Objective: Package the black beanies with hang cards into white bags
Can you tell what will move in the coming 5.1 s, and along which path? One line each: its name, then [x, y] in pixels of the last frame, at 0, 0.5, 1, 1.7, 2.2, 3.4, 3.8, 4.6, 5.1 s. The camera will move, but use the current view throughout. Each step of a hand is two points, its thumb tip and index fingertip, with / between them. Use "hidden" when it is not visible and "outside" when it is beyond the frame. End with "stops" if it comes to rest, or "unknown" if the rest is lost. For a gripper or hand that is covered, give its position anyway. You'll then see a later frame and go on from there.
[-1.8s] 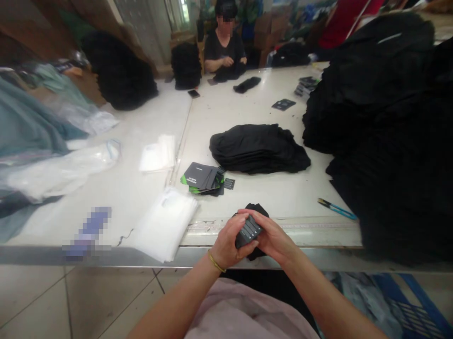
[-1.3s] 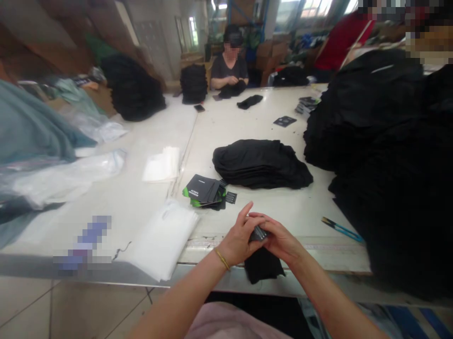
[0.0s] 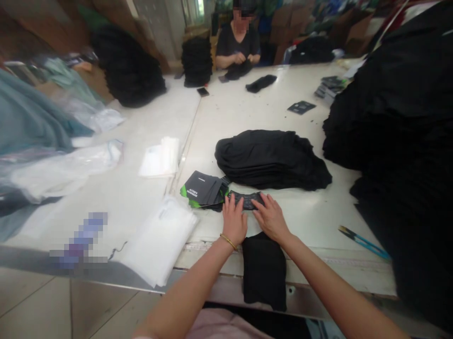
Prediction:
black beanie: [264, 271] [264, 271] [260, 270] [270, 278] [259, 265] [275, 269] [270, 271] [259, 276] [255, 277]
black and green hang card: [199, 186] [199, 186] [199, 186] [202, 188] [211, 197] [267, 259] [260, 262] [248, 266] [246, 269]
small gray tag: hidden hidden [241, 208] [241, 208] [241, 208] [238, 229] [246, 265] [253, 275] [252, 274]
left hand: [244, 214]/[242, 199] [245, 220]/[244, 204] [258, 270]/[242, 241] [202, 196]/[190, 185] [206, 202]/[200, 197] [239, 226]/[237, 217] [249, 261]/[252, 243] [175, 235]/[177, 233] [170, 238]/[173, 232]
right hand: [257, 210]/[254, 200] [281, 216]/[279, 208] [261, 265]/[259, 261] [261, 270]/[265, 240] [264, 258]/[263, 248] [281, 264]/[279, 251] [273, 270]/[270, 252] [256, 270]/[257, 258] [257, 272]/[257, 255]

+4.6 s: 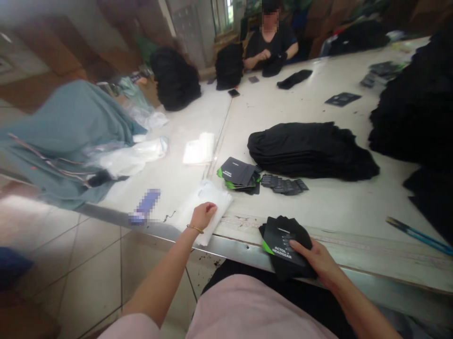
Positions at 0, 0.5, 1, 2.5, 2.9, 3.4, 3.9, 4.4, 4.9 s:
black beanie: [290, 250] [287, 248] [298, 277] [312, 247] hidden hidden hidden hidden hidden
black and green hang card: [280, 241] [278, 242] [297, 262] hidden hidden hidden hidden hidden hidden
small gray tag: [286, 243] [285, 240] [305, 261] hidden hidden hidden hidden hidden hidden
white plastic bag: [207, 209] [205, 208] hidden [290, 232] [280, 234] [276, 239] [289, 231] [275, 228] [273, 231]
right hand: [289, 239]/[288, 233] [290, 239]/[290, 229] [305, 261]/[293, 254] [305, 240]/[296, 230] [290, 234]/[283, 227] [298, 240]/[289, 235] [312, 230]/[306, 229] [304, 228]/[292, 233] [302, 211]/[303, 217]

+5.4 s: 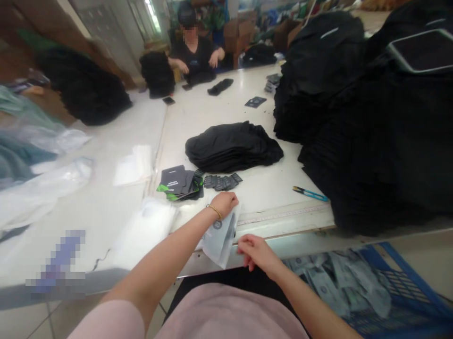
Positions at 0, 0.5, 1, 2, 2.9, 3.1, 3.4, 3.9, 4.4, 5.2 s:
white plastic bag: [220, 234] [220, 240] [220, 245] [391, 289] hidden hidden hidden hidden hidden hidden
black beanie: hidden hidden hidden hidden [228, 139] [231, 137] [236, 139] [249, 228] [231, 230] [258, 226]
left hand: [236, 201]/[234, 204] [231, 201]/[232, 204] [229, 203]/[230, 206] [229, 209]/[230, 203] [198, 157]/[198, 157] [196, 150]/[198, 147] [202, 157]/[206, 154] [204, 251]/[201, 251] [187, 231]/[190, 235] [231, 222]/[236, 227]
right hand: [237, 250]/[236, 250] [233, 230]/[234, 232] [237, 225]/[239, 233] [400, 298]/[373, 291] [257, 147]/[254, 145] [274, 142]/[270, 140] [279, 147]/[275, 146] unknown

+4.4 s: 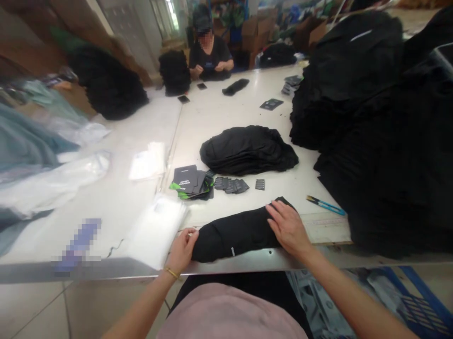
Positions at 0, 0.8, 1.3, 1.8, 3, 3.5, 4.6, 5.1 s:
black beanie: [239, 233] [267, 232] [277, 231] [271, 235] [240, 239] [245, 226] [237, 243] [239, 242]
black and green hang card: [185, 179] [185, 179] [185, 179] [185, 179] [186, 174] [243, 225] [233, 242] [235, 244]
small gray tag: [260, 185] [260, 185] [260, 185] [260, 185] [260, 185] [260, 185] [238, 242] [242, 244]
left hand: [197, 229]/[198, 233] [241, 225]/[245, 230] [255, 233]/[270, 223] [264, 221]/[252, 215] [188, 175]/[175, 165] [239, 217]/[234, 207] [195, 227]/[196, 220] [165, 219]/[168, 218]
right hand: [271, 215]/[268, 202] [264, 245]/[257, 237] [270, 270]/[272, 247] [278, 237]/[275, 235] [242, 232]/[239, 230] [252, 221]/[248, 215] [240, 238]/[238, 232] [241, 241]/[241, 232]

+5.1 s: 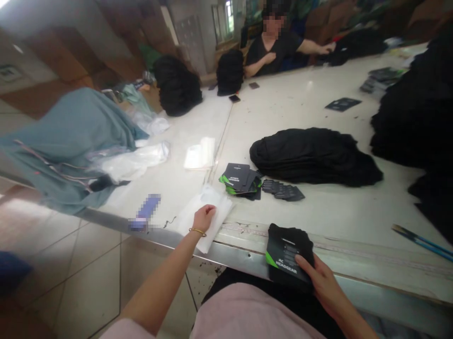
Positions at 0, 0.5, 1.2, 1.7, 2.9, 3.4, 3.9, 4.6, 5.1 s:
black beanie: [292, 254] [296, 270] [299, 291] hidden hidden hidden hidden hidden hidden
black and green hang card: [285, 255] [299, 261] [290, 279] hidden hidden hidden hidden hidden hidden
small gray tag: [291, 257] [301, 261] hidden hidden hidden hidden hidden hidden hidden
white plastic bag: [206, 215] [258, 234] [278, 235] [290, 243] [420, 334] hidden hidden hidden hidden
black beanie: hidden hidden hidden hidden hidden hidden [312, 145] [291, 149] [303, 143]
left hand: [213, 209]/[215, 209] [276, 253]/[284, 241] [275, 263]/[302, 248] [307, 279]/[311, 248] [382, 254]/[383, 238] [304, 222]/[306, 216] [279, 165]/[281, 158] unknown
right hand: [297, 254]/[293, 244] [308, 260]/[296, 256] [296, 260]/[291, 255] unknown

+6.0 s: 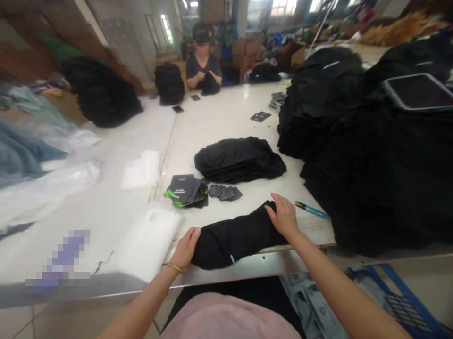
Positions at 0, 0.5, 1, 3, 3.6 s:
black beanie: [237, 237] [244, 235] [261, 231] [239, 232] [248, 235]
left hand: [199, 229]/[202, 235] [212, 226]/[214, 223] [236, 229]/[237, 235] [203, 207]/[196, 199] [180, 180]/[168, 171]
right hand: [268, 208]/[270, 198] [239, 257]/[232, 239] [268, 240]/[267, 237] [248, 234]/[240, 227] [250, 230]/[250, 225]

